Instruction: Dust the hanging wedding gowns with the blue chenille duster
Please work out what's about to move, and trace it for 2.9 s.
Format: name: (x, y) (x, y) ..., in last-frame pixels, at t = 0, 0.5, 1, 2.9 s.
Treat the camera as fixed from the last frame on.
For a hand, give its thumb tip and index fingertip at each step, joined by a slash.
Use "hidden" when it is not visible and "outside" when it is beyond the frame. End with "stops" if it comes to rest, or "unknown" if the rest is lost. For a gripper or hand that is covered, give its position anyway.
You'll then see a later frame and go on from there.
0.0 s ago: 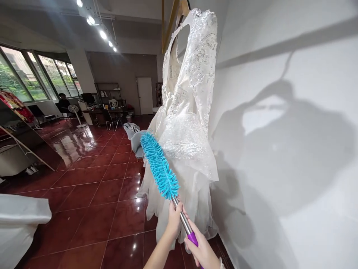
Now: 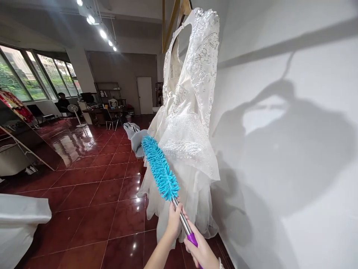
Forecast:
blue chenille duster with purple handle: (167, 185) (168, 216) (164, 233) (133, 151)
right hand: (185, 236)/(185, 218) (175, 260)/(175, 250) (177, 253)/(176, 258) (131, 160)/(133, 164)

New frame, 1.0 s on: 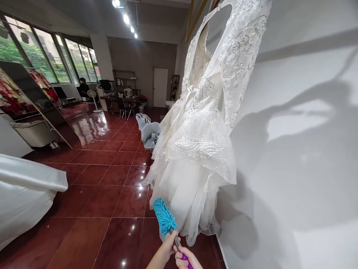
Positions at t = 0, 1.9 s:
blue chenille duster with purple handle: (167, 223) (144, 141)
left hand: (180, 228)/(177, 236) (150, 147)/(149, 151)
right hand: (180, 246)/(177, 250) (142, 150)/(143, 154)

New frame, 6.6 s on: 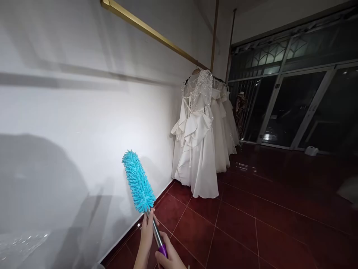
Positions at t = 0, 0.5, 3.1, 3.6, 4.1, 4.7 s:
blue chenille duster with purple handle: (143, 197) (196, 159) (201, 149) (193, 139) (212, 121) (217, 145)
left hand: (153, 210)/(156, 211) (203, 166)/(203, 170) unknown
right hand: (155, 253)/(155, 235) (202, 185)/(201, 184) (209, 153)/(207, 156) (207, 150)/(202, 147) (216, 139)/(215, 139) (219, 152)/(218, 156)

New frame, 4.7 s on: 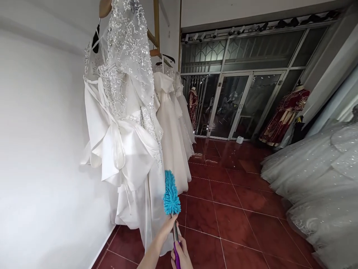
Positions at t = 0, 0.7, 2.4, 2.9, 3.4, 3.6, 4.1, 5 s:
blue chenille duster with purple handle: (172, 203) (185, 171) (176, 161) (177, 127) (181, 150) (181, 149) (188, 119) (196, 142)
left hand: (180, 211)/(177, 221) (195, 182)/(194, 186) (183, 160)/(184, 167) (184, 130)/(186, 135) (187, 149)/(187, 155) (186, 148)/(188, 154) (198, 123)/(196, 126) (201, 144)/(200, 149)
right hand: (177, 239)/(175, 236) (202, 209)/(196, 203) (190, 166)/(187, 172) (193, 139)/(189, 140) (195, 152)/(192, 158) (197, 150)/(192, 156) (203, 136)/(197, 138) (203, 147)/(200, 151)

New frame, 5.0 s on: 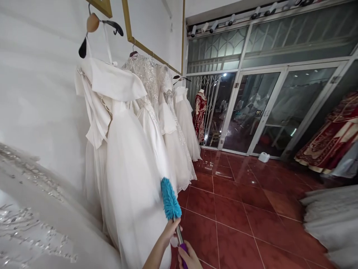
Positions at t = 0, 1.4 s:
blue chenille duster with purple handle: (172, 208) (181, 153)
left hand: (182, 215)/(181, 226) (194, 158)/(193, 163)
right hand: (179, 240)/(178, 237) (204, 177)/(197, 176)

